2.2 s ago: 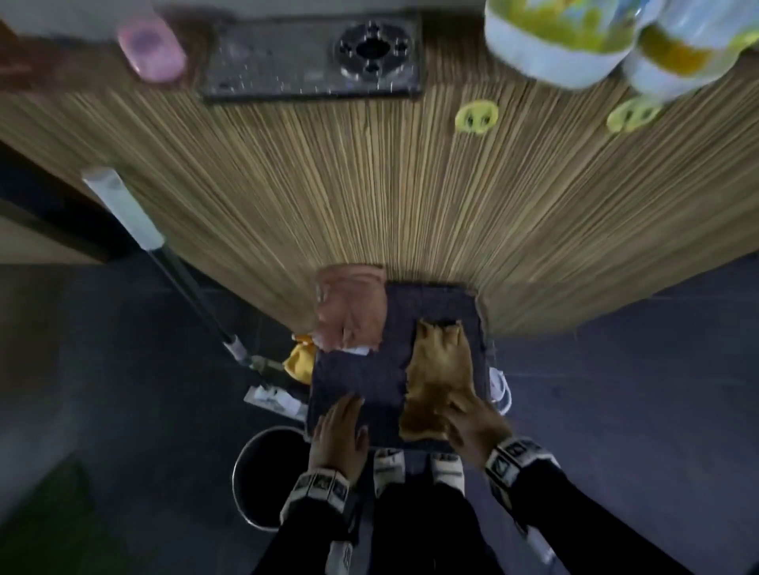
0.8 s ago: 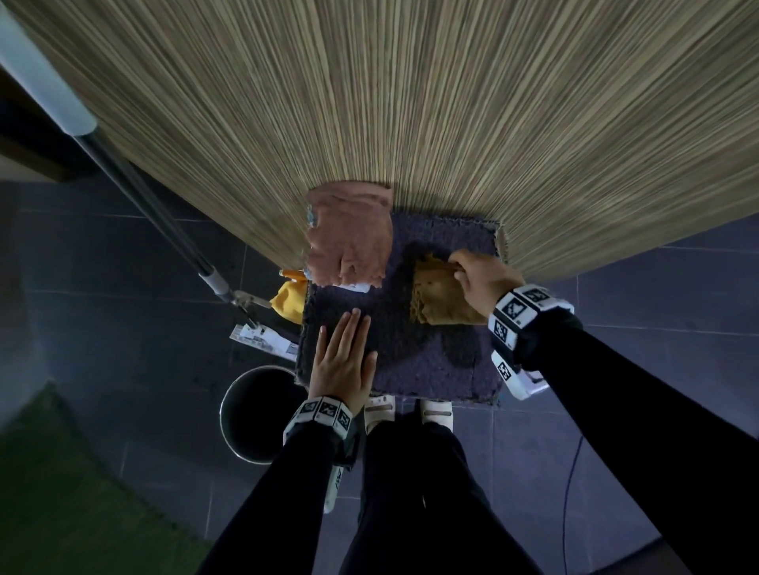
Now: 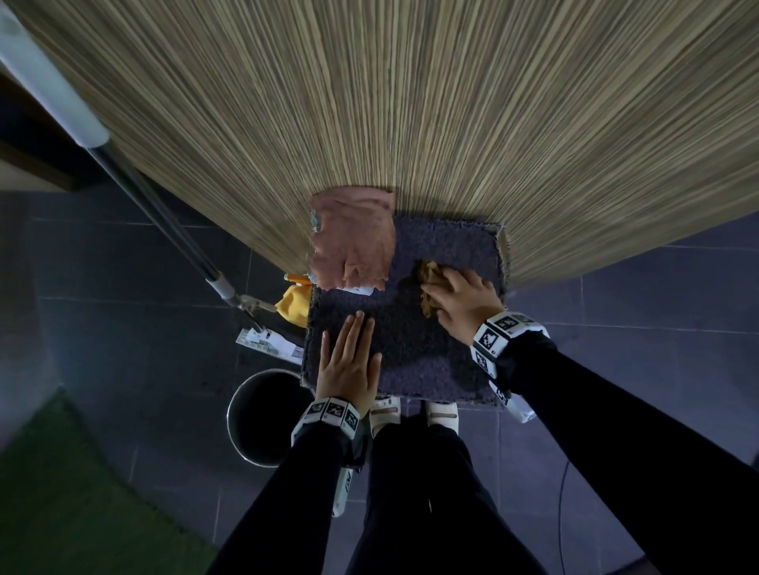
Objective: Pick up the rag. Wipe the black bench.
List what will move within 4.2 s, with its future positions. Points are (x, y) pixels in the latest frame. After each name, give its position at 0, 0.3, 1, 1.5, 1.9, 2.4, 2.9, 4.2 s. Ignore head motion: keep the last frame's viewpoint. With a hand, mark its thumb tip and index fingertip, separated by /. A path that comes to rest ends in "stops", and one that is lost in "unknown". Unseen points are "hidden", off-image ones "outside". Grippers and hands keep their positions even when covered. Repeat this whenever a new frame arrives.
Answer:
tan-brown rag: (432, 287) (456, 307) (527, 351) (438, 402) outside outside outside hidden
left hand: (376, 352)/(367, 320) (379, 348)/(369, 313) (421, 366)/(418, 335) (352, 470)/(337, 434) outside outside outside unknown
right hand: (438, 313)/(425, 284) (458, 313)/(441, 287) (502, 363)/(490, 330) (420, 431)/(398, 398) outside outside outside unknown

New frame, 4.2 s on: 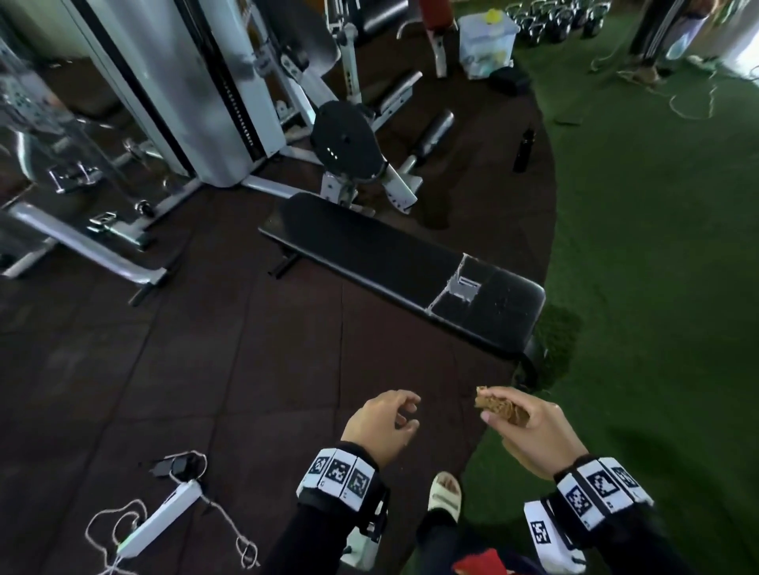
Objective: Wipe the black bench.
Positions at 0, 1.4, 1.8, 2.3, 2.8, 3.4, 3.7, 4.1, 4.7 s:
tan-brown rag: (502, 407) (511, 314) (504, 318) (469, 306) (502, 308) (502, 309) (462, 306) (457, 324) (471, 332)
left hand: (416, 421)/(423, 400) (452, 302)/(457, 291) stops
right hand: (484, 418)/(479, 400) (499, 312)/(513, 308) (500, 327)/(509, 314) (465, 315)/(471, 306) (495, 315)/(503, 306) (497, 315)/(505, 304) (460, 315)/(460, 303) (455, 334)/(453, 324) (472, 342)/(469, 332)

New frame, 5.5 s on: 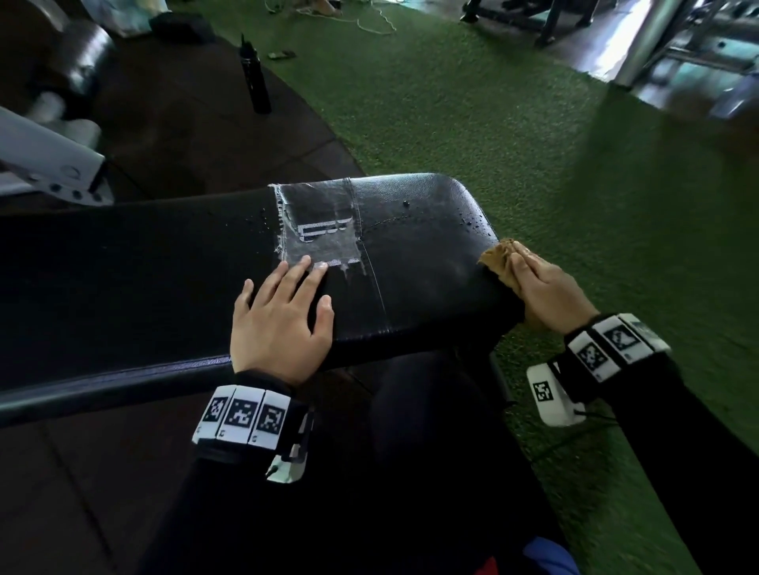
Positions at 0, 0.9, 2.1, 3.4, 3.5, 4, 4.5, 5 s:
tan-brown rag: (504, 263) (476, 206) (380, 177) (369, 210) (365, 197) (390, 179) (345, 174) (323, 178)
left hand: (324, 298)/(322, 263) (325, 298)/(322, 268) (325, 298)/(322, 267) (326, 297)/(324, 265) (326, 298)/(324, 264) (241, 300)/(220, 263) (214, 299)/(191, 261) (215, 300)/(191, 260)
right hand: (510, 259)/(509, 243) (474, 209)/(467, 219) (393, 185)/(391, 178) (377, 224)/(364, 194) (372, 209)/(362, 180) (403, 184)/(397, 162) (352, 174)/(349, 180) (324, 181)/(320, 178)

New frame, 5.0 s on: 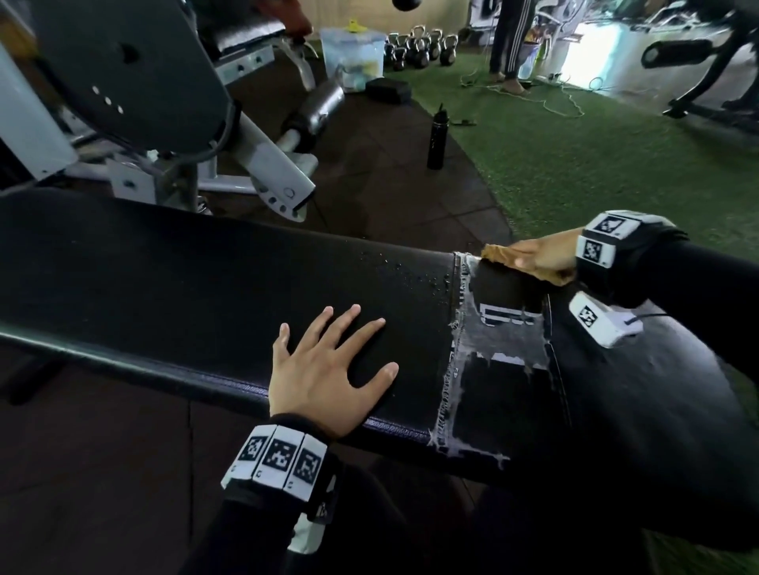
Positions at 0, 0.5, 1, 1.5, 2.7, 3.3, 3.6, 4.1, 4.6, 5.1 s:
tan-brown rag: (510, 258) (405, 259) (501, 277) (453, 306) (500, 378) (323, 367) (418, 399) (320, 380) (363, 383) (358, 406)
left hand: (394, 361)/(380, 311) (393, 361)/(378, 312) (393, 361)/(378, 310) (392, 361)/(377, 310) (319, 359)/(317, 325) (273, 347)/(276, 315) (274, 348)/(276, 316) (277, 347)/(278, 315) (381, 368)/(308, 344) (418, 403)/(305, 393)
right hand: (512, 262)/(505, 256) (415, 270)/(403, 249) (525, 293)/(500, 261) (480, 323)/(443, 296) (490, 413)/(491, 369) (323, 411)/(316, 369) (438, 441)/(430, 395) (333, 417)/(321, 373) (425, 383)/(422, 362) (432, 393)/(426, 363)

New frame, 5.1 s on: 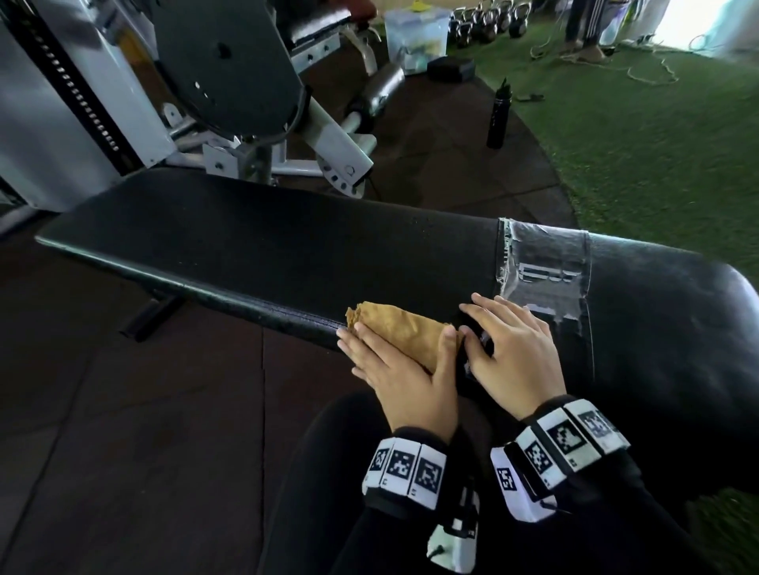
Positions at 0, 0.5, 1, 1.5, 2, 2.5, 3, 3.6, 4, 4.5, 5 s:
tan-brown rag: (401, 332) (333, 317) (238, 290) (357, 269) (246, 263) (342, 302) (328, 259) (374, 305) (369, 298) (336, 236) (423, 231)
left hand: (451, 331)/(358, 321) (388, 300)/(295, 318) (270, 281)/(210, 288) (374, 281)/(359, 249) (258, 267)/(245, 247) (345, 321)/(355, 283) (342, 266)/(338, 241) (291, 265)/(295, 248) (269, 252)/(253, 234) (275, 254)/(258, 244) (275, 255)/(259, 255)
right hand: (466, 331)/(463, 307) (465, 329)/(462, 307) (457, 320)/(460, 307) (457, 320)/(460, 308) (457, 321)/(462, 307) (457, 321)/(461, 308) (456, 320)/(461, 307) (449, 315)/(457, 308) (350, 310)/(381, 295) (329, 269)/(316, 235) (414, 264)/(403, 226)

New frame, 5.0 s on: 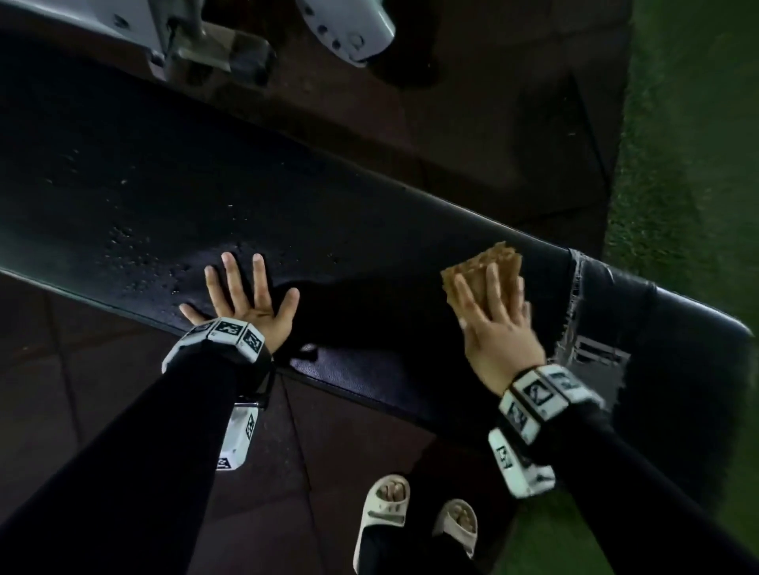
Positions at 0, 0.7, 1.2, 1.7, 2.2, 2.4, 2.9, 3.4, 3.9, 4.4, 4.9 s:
tan-brown rag: (483, 280) (472, 252) (456, 210) (397, 181) (376, 177) (350, 163) (290, 219) (267, 151) (351, 188) (277, 223) (281, 215)
left hand: (294, 289)/(263, 263) (294, 288)/(255, 264) (296, 282)/(256, 252) (292, 280)/(247, 249) (286, 279)/(245, 250) (281, 279)/(246, 252) (284, 281)/(242, 251) (285, 281)/(245, 251) (284, 280)/(246, 250) (279, 286)/(247, 254) (342, 225)/(283, 202)
right hand: (466, 325)/(459, 272) (472, 301)/(449, 252) (465, 227)/(457, 191) (411, 189)/(407, 168) (390, 192)/(380, 160) (365, 179)/(353, 147) (312, 264)/(275, 238) (294, 178)/(257, 143) (367, 223)/(331, 186) (288, 272)/(257, 237) (371, 220)/(407, 179)

